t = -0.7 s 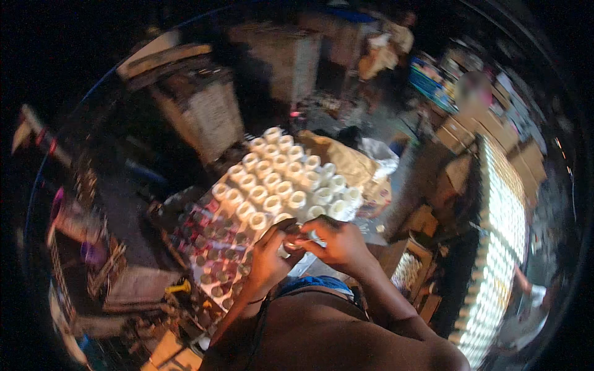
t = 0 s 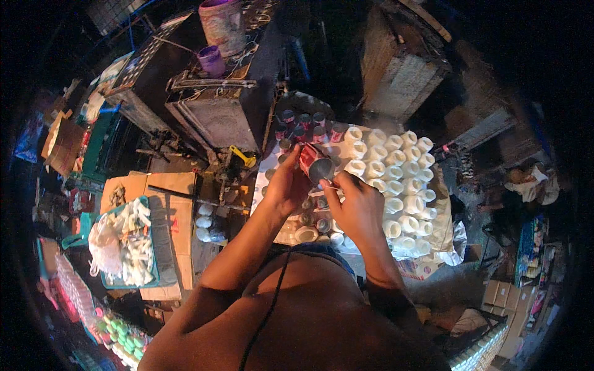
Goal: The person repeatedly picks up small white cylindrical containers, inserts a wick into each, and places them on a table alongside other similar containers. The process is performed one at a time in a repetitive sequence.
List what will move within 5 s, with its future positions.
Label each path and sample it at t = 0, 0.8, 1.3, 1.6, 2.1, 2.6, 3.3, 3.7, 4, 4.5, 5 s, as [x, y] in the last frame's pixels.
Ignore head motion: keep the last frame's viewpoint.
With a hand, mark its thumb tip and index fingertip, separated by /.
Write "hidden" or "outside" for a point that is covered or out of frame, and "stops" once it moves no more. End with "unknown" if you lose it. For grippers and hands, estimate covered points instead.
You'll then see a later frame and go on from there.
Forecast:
red-labelled cylindrical candle container: [316, 163] [302, 163] [298, 169] [304, 179] [325, 193] [338, 139] [331, 123] [330, 139] [333, 149] stops
left hand: [297, 146]/[315, 147] [283, 148]/[299, 145] [282, 154]/[298, 153] [289, 167]/[302, 165] [306, 173]/[318, 179] [281, 146]/[284, 141] [249, 196]/[254, 194] [248, 202]/[251, 201] [247, 202]/[249, 200] [251, 196]/[253, 195] [249, 204]/[252, 203]
right hand: [325, 184]/[338, 186] [319, 170]/[326, 168] [316, 179]/[322, 178] [316, 182]/[322, 178] [320, 203]/[340, 178] [342, 147]/[355, 140] [336, 129]/[339, 122] [327, 144]/[333, 134] [331, 144]/[334, 139] [335, 144]/[334, 144] [332, 146]/[334, 146]

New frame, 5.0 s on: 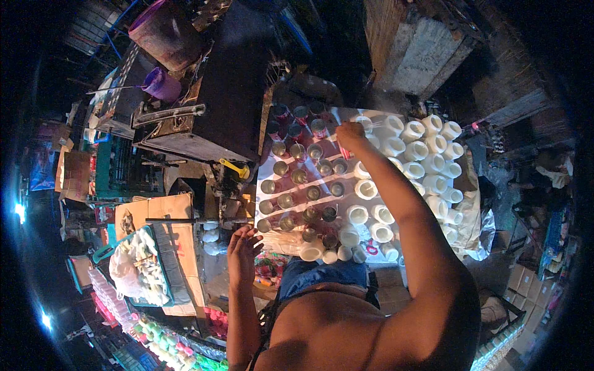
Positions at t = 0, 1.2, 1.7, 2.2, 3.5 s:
left hand: [242, 232]/[245, 229] [348, 228]/[346, 217] [379, 268]/[391, 267] [423, 285]/[426, 284] [483, 236]/[476, 236]
right hand: [340, 138]/[343, 136] [369, 199]/[362, 214] [427, 263]/[415, 262] [449, 289]/[438, 281] [502, 253]/[502, 243]

